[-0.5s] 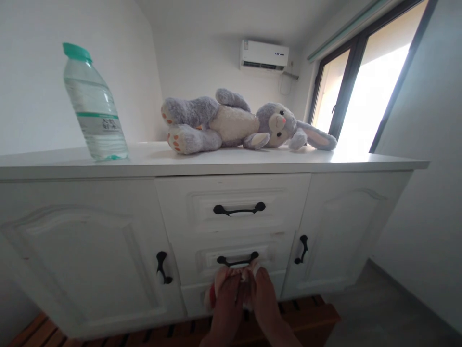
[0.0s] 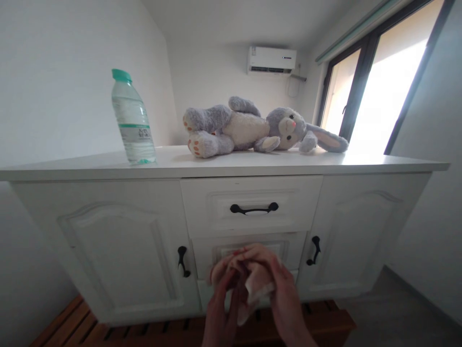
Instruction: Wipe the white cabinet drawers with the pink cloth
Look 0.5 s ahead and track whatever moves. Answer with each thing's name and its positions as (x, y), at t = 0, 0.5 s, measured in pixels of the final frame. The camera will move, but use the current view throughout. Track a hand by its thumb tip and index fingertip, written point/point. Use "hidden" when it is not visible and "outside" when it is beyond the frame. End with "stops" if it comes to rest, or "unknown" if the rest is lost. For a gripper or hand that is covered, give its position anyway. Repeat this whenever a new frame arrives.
pink cloth: (247, 278) (265, 252)
right hand: (269, 256)/(255, 259) (239, 254)/(241, 261)

